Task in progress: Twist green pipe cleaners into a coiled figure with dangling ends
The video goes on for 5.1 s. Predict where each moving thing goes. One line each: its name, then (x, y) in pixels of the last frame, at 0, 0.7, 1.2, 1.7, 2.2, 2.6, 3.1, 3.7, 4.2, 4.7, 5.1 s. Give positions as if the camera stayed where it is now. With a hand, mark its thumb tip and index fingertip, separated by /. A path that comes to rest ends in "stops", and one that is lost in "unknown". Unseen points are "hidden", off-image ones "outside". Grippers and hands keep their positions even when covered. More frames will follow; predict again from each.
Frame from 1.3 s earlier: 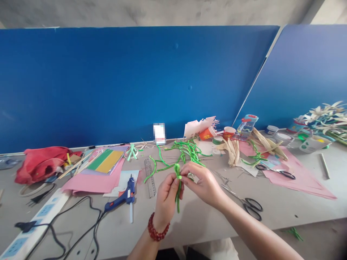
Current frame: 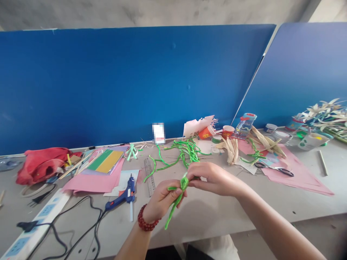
coiled green pipe cleaner figure: (181, 189) (176, 193) (179, 183) (179, 177) (179, 176) (180, 176) (178, 177) (175, 171) (176, 172) stops
left hand: (182, 188)/(187, 199) (184, 182)/(181, 194) (177, 179)/(182, 189) (180, 176)/(183, 172) (179, 175)/(179, 172) (179, 175)/(178, 173) (180, 174)/(178, 176) (176, 171)/(172, 170) (177, 171)/(176, 170) stops
right hand: (190, 183)/(187, 188) (182, 181)/(186, 188) (191, 183)/(188, 189) (187, 177)/(183, 176) (186, 175)/(184, 178) (186, 175)/(186, 181) (184, 178)/(185, 184) (181, 171)/(181, 172) (179, 171)/(181, 173) stops

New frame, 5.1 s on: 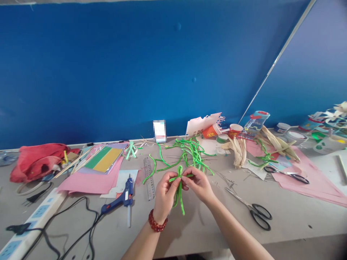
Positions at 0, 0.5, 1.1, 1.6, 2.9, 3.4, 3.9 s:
right hand: (183, 176)/(185, 180) (182, 176)/(183, 180) (183, 177)/(183, 181) (183, 177)/(183, 179) (184, 177)/(182, 181) (183, 178)/(183, 183) (184, 181)/(186, 187)

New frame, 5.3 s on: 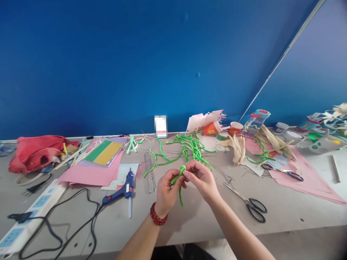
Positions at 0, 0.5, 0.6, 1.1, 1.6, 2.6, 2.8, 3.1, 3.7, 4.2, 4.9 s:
coiled green pipe cleaner figure: (181, 176) (181, 175) (181, 174) (181, 174) (181, 174) (183, 177) (184, 177) (183, 181) (184, 183) (180, 178) (181, 178)
left hand: (183, 176)/(183, 177) (183, 175)/(182, 179) (183, 175)/(183, 179) (183, 173)/(182, 178) (183, 173)/(180, 175) (183, 175)/(184, 177) (183, 175)/(183, 177) (183, 178)/(183, 180) (183, 183)/(183, 184) (181, 180)/(182, 179) (179, 180)/(183, 181)
right hand: (184, 171)/(188, 174) (183, 170)/(185, 174) (183, 170)/(186, 174) (184, 170)/(186, 175) (187, 167)/(188, 173) (190, 175)/(191, 177) (189, 174)/(190, 177) (188, 174)/(186, 174) (189, 177)/(188, 180) (188, 179)/(186, 181) (184, 178)/(187, 186)

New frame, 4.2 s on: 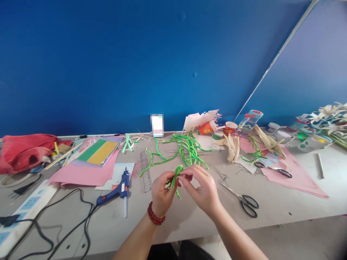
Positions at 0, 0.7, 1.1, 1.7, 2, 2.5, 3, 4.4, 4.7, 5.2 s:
coiled green pipe cleaner figure: (177, 176) (178, 176) (176, 176) (179, 176) (178, 175) (182, 179) (181, 184) (178, 181) (177, 181) (175, 178)
left hand: (177, 178)/(178, 177) (176, 178)/(180, 179) (178, 177)/(178, 178) (178, 175)/(177, 177) (180, 175)/(179, 176) (183, 179)/(182, 182) (180, 182)/(181, 185) (180, 180)/(180, 183) (179, 180)/(179, 183) (174, 179)/(175, 178)

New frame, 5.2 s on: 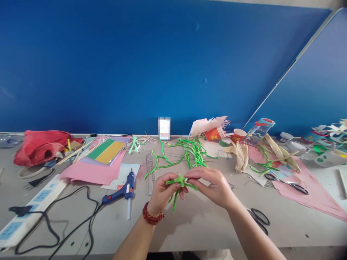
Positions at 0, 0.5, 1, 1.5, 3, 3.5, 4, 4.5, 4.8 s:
coiled green pipe cleaner figure: (181, 183) (181, 183) (181, 183) (181, 180) (181, 184) (177, 177) (177, 177) (176, 178) (189, 185)
left hand: (180, 184)/(180, 183) (182, 184)/(182, 185) (185, 184)/(181, 188) (181, 184)/(180, 186) (182, 185)/(184, 187) (178, 177)/(176, 179) (178, 176)/(175, 177) (177, 176)/(175, 176) (189, 184)/(187, 186)
right hand: (190, 180)/(186, 179) (188, 176)/(187, 180) (184, 187)/(181, 179) (180, 180)/(181, 178) (188, 176)/(183, 180) (188, 181)/(187, 186) (186, 181)/(184, 186) (184, 183)/(181, 188) (192, 187)/(190, 183)

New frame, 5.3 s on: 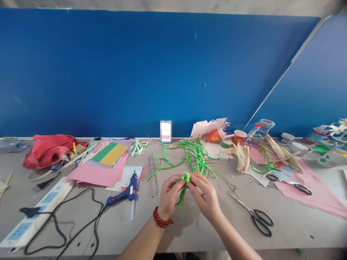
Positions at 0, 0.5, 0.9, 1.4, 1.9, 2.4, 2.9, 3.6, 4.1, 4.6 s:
coiled green pipe cleaner figure: (185, 183) (184, 181) (186, 183) (206, 213) (196, 204) (184, 179) (198, 193) (198, 194) (187, 179) (187, 181)
green pipe cleaner: (172, 167) (172, 167) (172, 167) (172, 167) (176, 165) (179, 164) (189, 150) (200, 151) (198, 157) (200, 157)
green pipe cleaner: (165, 156) (165, 156) (165, 156) (165, 156) (157, 158) stops
left hand: (185, 180)/(186, 180) (182, 179)/(184, 180) (185, 181)/(186, 182) (206, 215)/(206, 217) (194, 206)/(194, 205) (187, 178)/(186, 179) (201, 195)/(198, 197) (201, 194)/(200, 198) (187, 180)/(189, 181) (188, 181)/(187, 187)
right hand: (190, 183)/(184, 182) (188, 180)/(185, 184) (195, 182)/(185, 178) (176, 180)/(174, 182) (171, 166)/(171, 166) (176, 165)/(174, 166) (192, 142)/(194, 140) (202, 144)/(206, 142) (200, 150)/(203, 148) (203, 143)/(205, 142)

